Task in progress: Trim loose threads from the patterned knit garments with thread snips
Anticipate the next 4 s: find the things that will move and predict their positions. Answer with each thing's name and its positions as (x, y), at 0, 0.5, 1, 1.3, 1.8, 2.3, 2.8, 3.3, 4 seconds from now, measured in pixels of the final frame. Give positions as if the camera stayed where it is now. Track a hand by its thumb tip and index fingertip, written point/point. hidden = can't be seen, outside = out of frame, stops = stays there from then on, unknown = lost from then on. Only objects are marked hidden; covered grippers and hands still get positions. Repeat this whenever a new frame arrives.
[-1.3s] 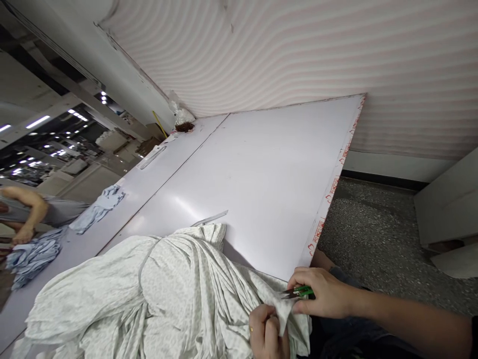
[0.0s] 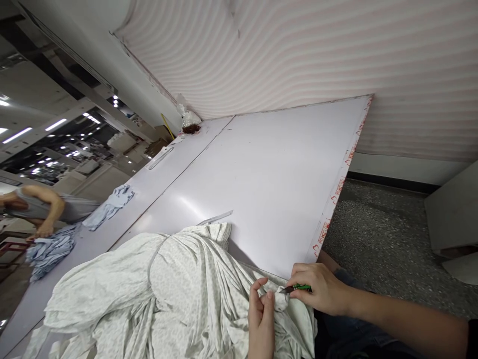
green thread snips: (297, 288) (299, 283) (294, 273) (297, 274) (305, 300) (306, 295) (306, 297) (304, 294) (292, 295)
left hand: (268, 289)/(265, 282) (255, 287)/(253, 287) (289, 295)/(285, 294) (275, 301)/(281, 305) (278, 312)/(289, 323) (278, 312)/(289, 325) (279, 312)/(289, 325) (278, 312)/(287, 325) (262, 294)/(260, 285)
right hand: (291, 298)/(283, 290) (296, 293)/(290, 286) (291, 281)/(291, 276) (302, 282)/(291, 280) (302, 311)/(291, 299) (301, 306)/(290, 298) (301, 309)/(291, 301) (299, 303)/(291, 298) (286, 302)/(277, 294)

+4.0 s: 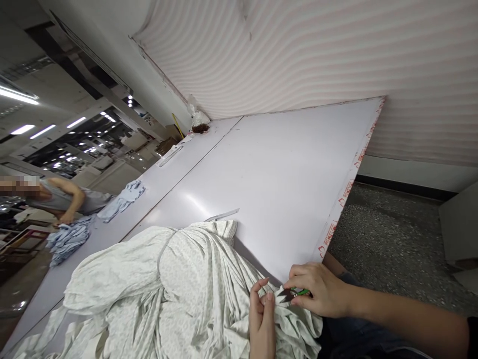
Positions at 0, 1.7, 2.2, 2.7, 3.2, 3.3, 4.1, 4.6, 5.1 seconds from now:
green thread snips: (297, 292) (234, 290) (238, 296) (252, 298) (258, 315) (256, 312) (255, 315) stops
tied bundle of patterned knit garments: (187, 293) (158, 314) (162, 330) (162, 332) (160, 332) (159, 332) (154, 335) stops
right hand: (290, 298)/(281, 291) (236, 293)/(234, 297) (231, 302)/(232, 307) (245, 323)/(246, 310) (255, 331)/(246, 323) (254, 326)/(245, 320) (250, 330)/(243, 328) (251, 337)/(243, 326) (249, 327)/(244, 326)

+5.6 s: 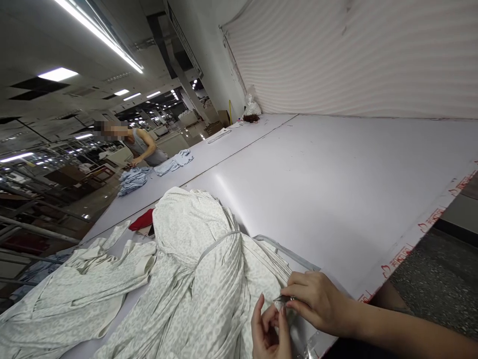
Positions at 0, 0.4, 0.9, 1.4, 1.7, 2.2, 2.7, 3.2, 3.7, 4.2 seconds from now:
green thread snips: (288, 298) (290, 297) (294, 291) (297, 284) (296, 284) (296, 303) (295, 302) (306, 291) (302, 289) (299, 287)
left hand: (278, 307)/(260, 299) (269, 305)/(251, 292) (260, 303)/(253, 299) (249, 308)/(251, 306) (287, 307)/(288, 301) (280, 307)/(274, 303) (275, 310)/(276, 304) (281, 302)/(288, 303) (279, 305)/(286, 312) (280, 303)/(284, 314)
right hand: (288, 302)/(281, 299) (286, 302)/(277, 295) (287, 294)/(281, 293) (294, 294)/(291, 286) (289, 292)/(289, 288) (297, 311)/(286, 303) (296, 307)/(289, 306) (303, 297)/(294, 292) (297, 295)/(288, 293) (294, 296)/(287, 295)

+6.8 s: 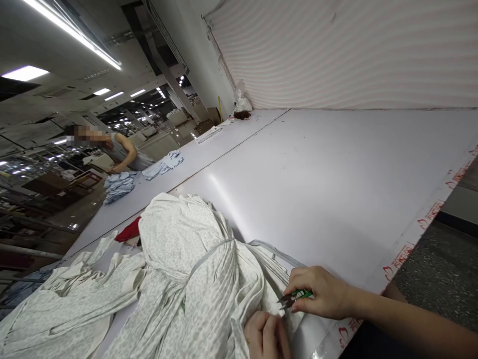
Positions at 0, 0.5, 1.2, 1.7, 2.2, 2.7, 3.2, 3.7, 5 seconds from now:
green thread snips: (296, 296) (295, 299) (297, 292) (294, 293) (287, 293) (288, 297) (291, 277) (288, 282) (283, 292)
left hand: (272, 314)/(279, 319) (272, 314)/(279, 320) (272, 315)/(279, 320) (273, 316)/(281, 319) (266, 311)/(252, 296) (264, 310)/(254, 292) (258, 301)/(260, 300) (273, 308)/(278, 302) (270, 304)/(253, 300)
right hand: (289, 308)/(282, 300) (292, 310)/(282, 301) (289, 299)/(282, 295) (288, 305)/(280, 299) (281, 302)/(275, 300) (282, 303)/(274, 301) (285, 283)/(283, 280) (286, 292)/(280, 288) (280, 297)/(275, 293)

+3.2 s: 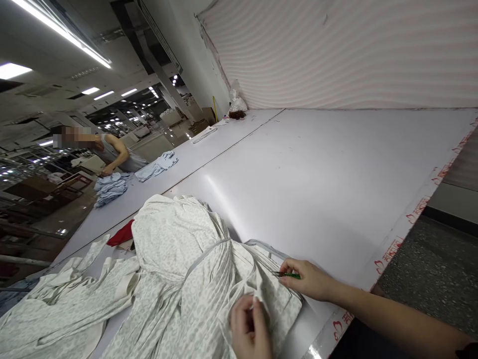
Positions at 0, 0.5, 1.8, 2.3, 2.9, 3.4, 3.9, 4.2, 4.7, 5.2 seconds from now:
green thread snips: (288, 275) (284, 280) (280, 290) (282, 289) (295, 289) (303, 299) (299, 299) (294, 292) (291, 298) (291, 296)
left hand: (255, 300)/(257, 299) (270, 306)/(275, 300) (266, 302)/(251, 299) (267, 302)/(251, 297) (291, 312)/(284, 308) (278, 320)/(289, 325) (278, 319)/(287, 325) (271, 309)/(259, 302) (270, 307)/(252, 296) (269, 306)/(253, 294)
right hand: (282, 282)/(279, 279) (283, 290)/(277, 286) (277, 295)/(272, 292) (278, 294)/(274, 293) (298, 299)/(291, 292) (302, 312)/(291, 305) (295, 308)/(288, 304) (286, 298)/(281, 297) stops

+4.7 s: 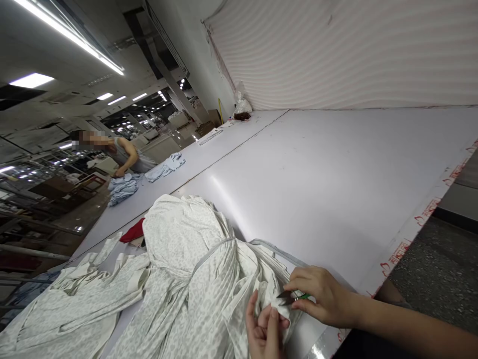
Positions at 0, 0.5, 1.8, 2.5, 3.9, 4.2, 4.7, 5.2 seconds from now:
green thread snips: (294, 296) (294, 294) (302, 298) (298, 289) (290, 296) (299, 288) (306, 294) (301, 297)
left hand: (273, 304)/(255, 293) (272, 303)/(257, 291) (278, 310)/(285, 309) (279, 310)/(287, 314) (274, 298)/(258, 286) (263, 305)/(258, 305) (280, 311)/(288, 311) (277, 311)/(286, 315)
right hand: (288, 301)/(282, 292) (288, 299)/(283, 294) (301, 307)/(291, 298) (292, 303)/(285, 297) (285, 305)/(279, 295) (298, 296)/(292, 287) (302, 309)/(294, 297) (296, 309)/(289, 299)

